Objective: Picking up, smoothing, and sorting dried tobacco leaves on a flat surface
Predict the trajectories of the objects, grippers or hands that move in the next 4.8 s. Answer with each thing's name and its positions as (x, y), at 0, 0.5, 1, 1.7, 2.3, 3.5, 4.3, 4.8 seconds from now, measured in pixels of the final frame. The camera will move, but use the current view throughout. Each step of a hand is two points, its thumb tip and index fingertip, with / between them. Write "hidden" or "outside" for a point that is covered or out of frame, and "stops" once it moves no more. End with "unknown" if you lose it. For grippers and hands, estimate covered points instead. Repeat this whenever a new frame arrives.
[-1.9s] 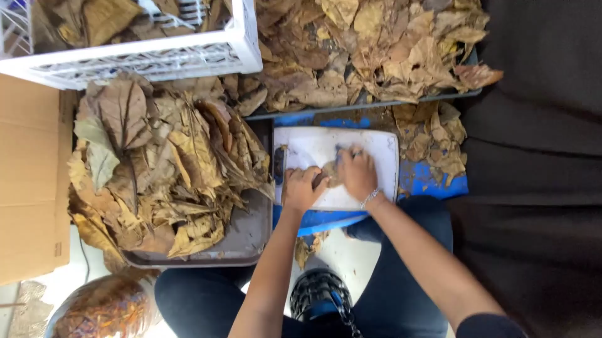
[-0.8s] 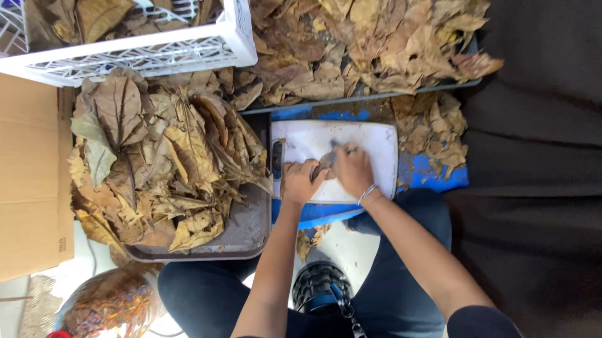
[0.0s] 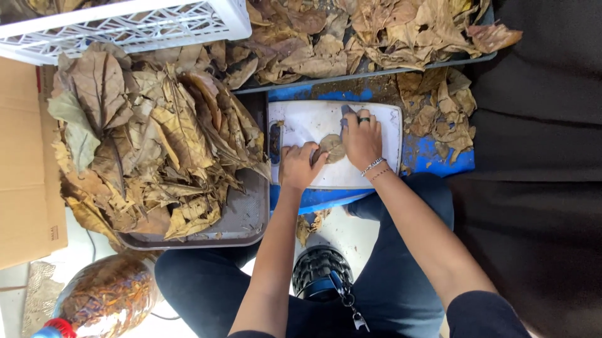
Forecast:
blue-grey cloth: (347, 117) (329, 133) (321, 139) (355, 115) (363, 112) (344, 125) (335, 133) (335, 132)
left hand: (326, 154)/(315, 149) (323, 155)/(316, 150) (320, 151)/(314, 147) (334, 160)/(317, 142) (332, 164)/(330, 155) (329, 159)/(326, 148) (328, 155)/(326, 146) (329, 154)/(321, 150)
right hand: (346, 128)/(347, 120) (330, 143)/(330, 134) (323, 152)/(321, 142) (355, 119)/(358, 110) (366, 107)/(366, 101) (341, 135)/(345, 132) (335, 143)/(338, 138) (338, 142)/(341, 137)

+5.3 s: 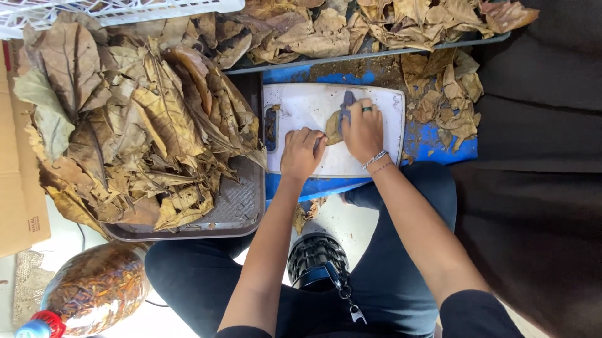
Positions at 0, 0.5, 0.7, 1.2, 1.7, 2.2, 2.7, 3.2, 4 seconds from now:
blue-grey cloth: (348, 105) (329, 123) (349, 104) (327, 123) (343, 103) (389, 129) (378, 133) (376, 127) (368, 132)
small rounded tobacco leaf: (335, 127) (344, 119) (337, 124) (345, 119) (337, 128) (346, 123) (342, 121) (257, 96) (103, 61)
left hand: (326, 139)/(320, 136) (325, 139)/(321, 137) (326, 140)/(322, 138) (325, 139)/(322, 138) (327, 139)/(324, 139) (328, 137)/(323, 135) (329, 138)/(322, 134) (241, 135)/(250, 137) (78, 123)/(46, 110)
right hand: (344, 117)/(349, 113) (329, 137)/(334, 133) (343, 119)/(347, 114) (327, 134)/(331, 128) (342, 112)/(347, 105) (395, 122)/(393, 127) (389, 125)/(384, 132) (388, 122)/(383, 125) (374, 128)/(374, 126)

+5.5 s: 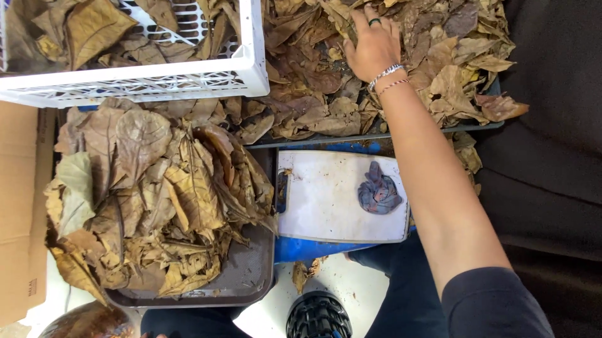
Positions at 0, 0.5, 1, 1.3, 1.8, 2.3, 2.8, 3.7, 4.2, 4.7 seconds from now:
blue-grey cloth: (378, 191) (378, 191) (378, 191) (378, 191) (378, 191) (378, 191) (378, 191) (378, 191) (378, 191) (382, 179)
tapered tan tobacco leaf: (340, 19) (342, 18) (382, 64) (379, 195) (364, 229) (362, 222) (346, 208) (350, 204) stops
right hand: (350, 41)/(355, 10) (356, 31)/(355, 18) (392, 66)/(396, 64) (394, 196)/(395, 198) (378, 231)/(369, 243) (373, 225)/(372, 239) (362, 221)/(359, 227) (350, 216)/(362, 200) (349, 213)/(357, 203) (373, 191)/(377, 173)

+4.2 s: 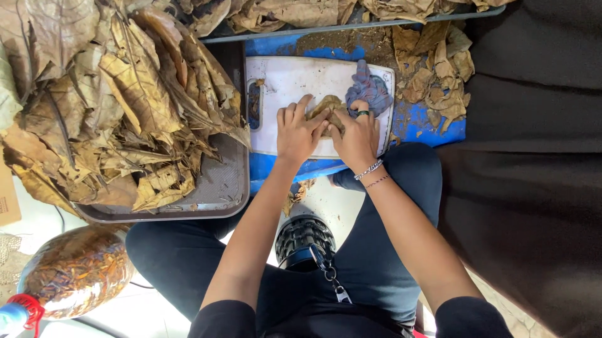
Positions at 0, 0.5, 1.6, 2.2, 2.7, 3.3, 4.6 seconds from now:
blue-grey cloth: (368, 91) (365, 82) (327, 96) (330, 94) (323, 103) (319, 106) (334, 76)
tapered tan tobacco leaf: (328, 112) (334, 112) (319, 113) (320, 110) (325, 98) (331, 96) (325, 106)
left hand: (328, 121)/(328, 112) (333, 127)/(330, 101) (313, 122)/(315, 120) stops
right hand: (328, 125)/(337, 114) (356, 98)/(361, 75) (327, 106)/(332, 95) (329, 104)/(334, 95) (328, 111)/(332, 102) (324, 110)/(328, 99) (337, 82)/(339, 75)

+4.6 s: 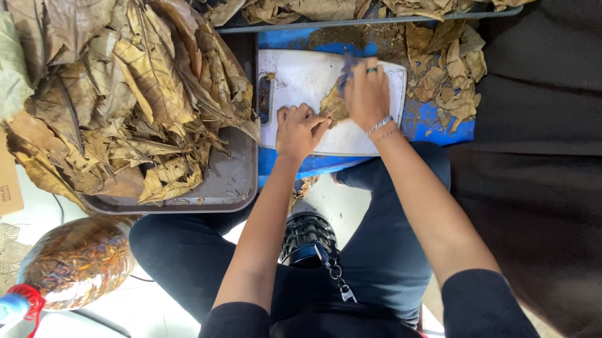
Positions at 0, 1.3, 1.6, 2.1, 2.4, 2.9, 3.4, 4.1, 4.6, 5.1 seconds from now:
blue-grey cloth: (349, 72) (355, 90) (335, 89) (317, 100) (336, 88) (326, 100) (347, 80) (343, 85) (334, 89) (340, 91)
tapered tan tobacco leaf: (337, 102) (332, 100) (324, 99) (341, 94) (328, 103) (341, 93) (334, 102) (333, 105) (357, 92) (353, 97)
left hand: (328, 119)/(324, 120) (317, 106)/(313, 110) (315, 112)/(308, 114) (315, 114)/(308, 116) (321, 110)/(311, 114) (316, 110)/(311, 112) (319, 116)/(314, 117) stops
right hand: (351, 78)/(353, 71) (359, 82)/(361, 87) (336, 98)/(342, 91) (323, 112)/(323, 103) (341, 96)/(340, 91) (330, 108)/(334, 100) (345, 90)/(350, 85) (341, 94)/(353, 80) (335, 100)/(340, 94) (349, 101)/(359, 88)

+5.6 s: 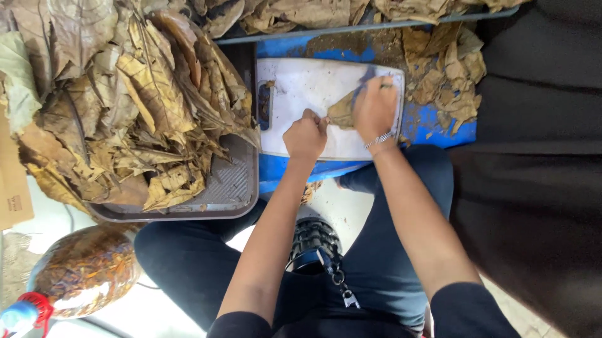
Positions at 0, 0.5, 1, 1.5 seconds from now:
blue-grey cloth: (366, 83) (341, 94) (336, 107) (391, 84)
tapered tan tobacco leaf: (346, 110) (358, 100) (361, 107) (354, 113)
right hand: (363, 88)/(372, 81) (344, 106)/(351, 94) (341, 118)/(346, 107) (397, 77)/(398, 78)

